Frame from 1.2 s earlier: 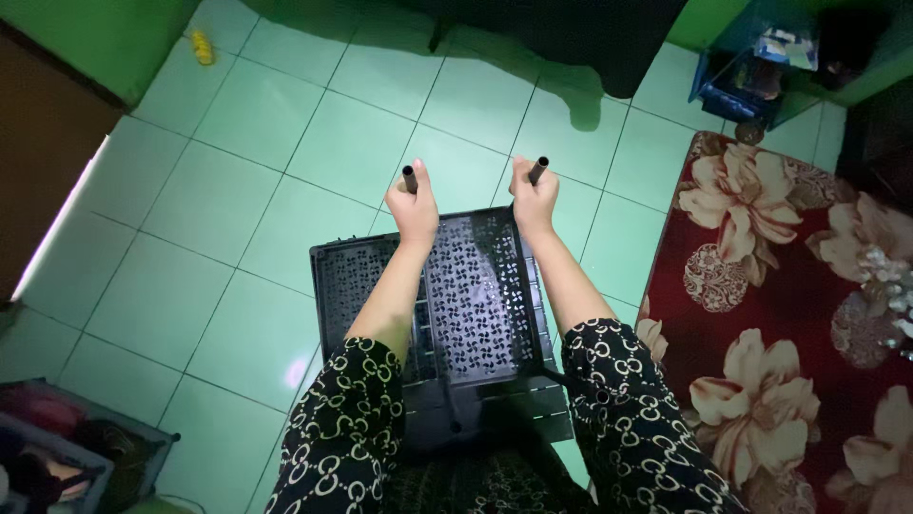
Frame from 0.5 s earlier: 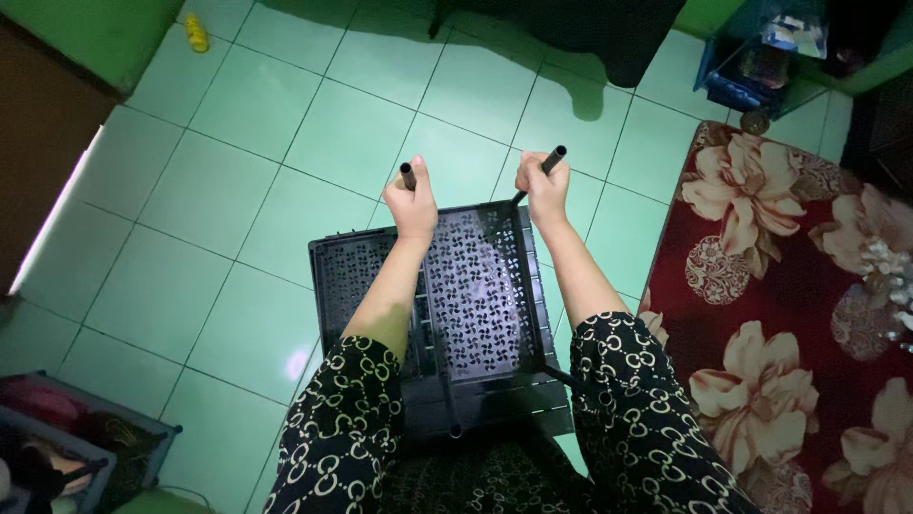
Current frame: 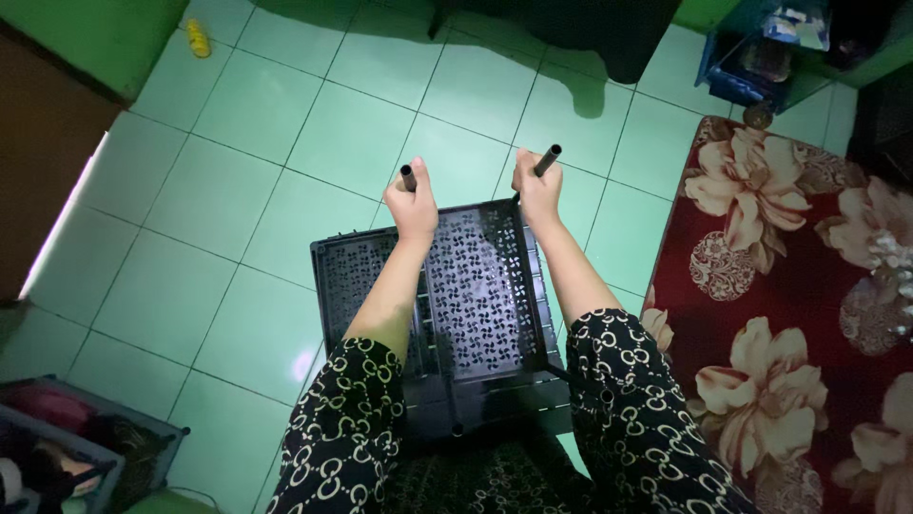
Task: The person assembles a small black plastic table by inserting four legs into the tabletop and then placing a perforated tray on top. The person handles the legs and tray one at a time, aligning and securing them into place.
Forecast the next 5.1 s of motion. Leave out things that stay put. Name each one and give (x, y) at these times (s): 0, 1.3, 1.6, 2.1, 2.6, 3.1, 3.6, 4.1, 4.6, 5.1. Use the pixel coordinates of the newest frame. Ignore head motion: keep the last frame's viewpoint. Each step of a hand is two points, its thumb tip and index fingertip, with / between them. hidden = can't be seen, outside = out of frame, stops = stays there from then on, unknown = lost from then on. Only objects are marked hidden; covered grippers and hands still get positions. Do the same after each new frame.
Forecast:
black tube leg: (411, 186) (407, 108) stops
black tube leg: (539, 170) (498, 103) stops
black tube leg: (454, 407) (454, 407) (427, 263) (429, 258) (428, 255) (431, 262) (428, 271) (431, 270) (424, 249) (432, 254)
black tube leg: (559, 374) (559, 374) (536, 244) (546, 242) (545, 240) (543, 248) (548, 253) (542, 250) (537, 237) (537, 243)
left hand: (418, 160)/(416, 195) (366, 259)/(395, 234) (444, 244)/(440, 247) (442, 235)/(439, 263) (447, 240)/(441, 260) (446, 250)/(443, 269) (440, 258)/(439, 284) (443, 258)/(440, 282) (444, 236)/(431, 247) (443, 235)/(433, 263)
right hand: (522, 151)/(528, 182) (572, 230)/(549, 221) (526, 238)/(528, 239) (532, 223)/(539, 254) (530, 227)/(537, 249) (517, 245)/(519, 263) (524, 248)/(522, 269) (520, 247)/(519, 271) (516, 235)/(523, 248) (519, 235)/(523, 257)

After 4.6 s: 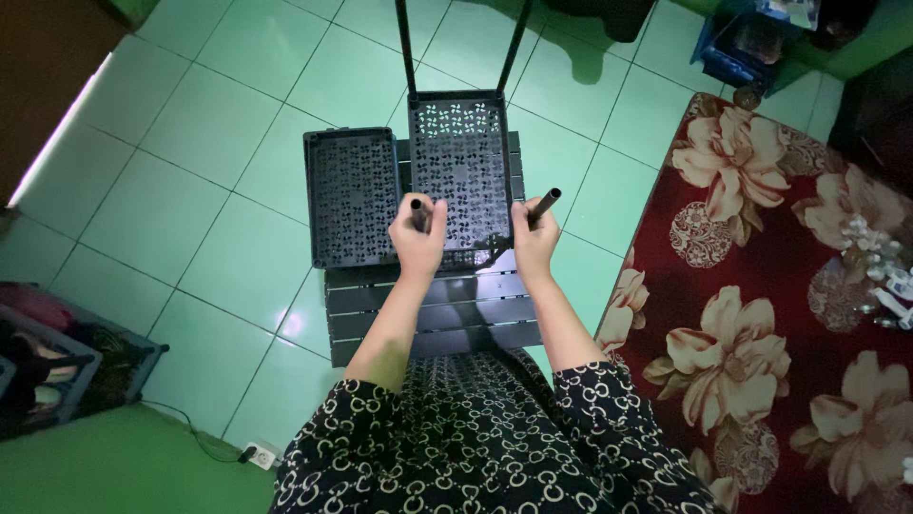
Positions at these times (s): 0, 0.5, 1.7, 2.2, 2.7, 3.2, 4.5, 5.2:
black perforated tray: (352, 197) (352, 197) (352, 197) (352, 197) (352, 197) (352, 197) (308, 186) (144, 71)
black tube leg: (418, 217) (426, 222) (423, 228) (421, 228) (420, 230) (390, 253) stops
black tube leg: (539, 210) (538, 216) (533, 218) (533, 217) (528, 219) (500, 241) stops
left hand: (440, 204)/(425, 215) (439, 202)/(426, 231) (429, 251)/(419, 241) (430, 251)/(417, 243) (428, 252)/(416, 241) (382, 291)/(361, 259) (289, 291)/(286, 274) (245, 160)/(253, 123)
right hand: (517, 206)/(523, 221) (520, 206)/(522, 230) (512, 243)/(514, 236) (513, 242)/(515, 236) (511, 242)/(513, 235) (528, 280)/(542, 272) (398, 256)/(394, 253) (365, 207)/(372, 163)

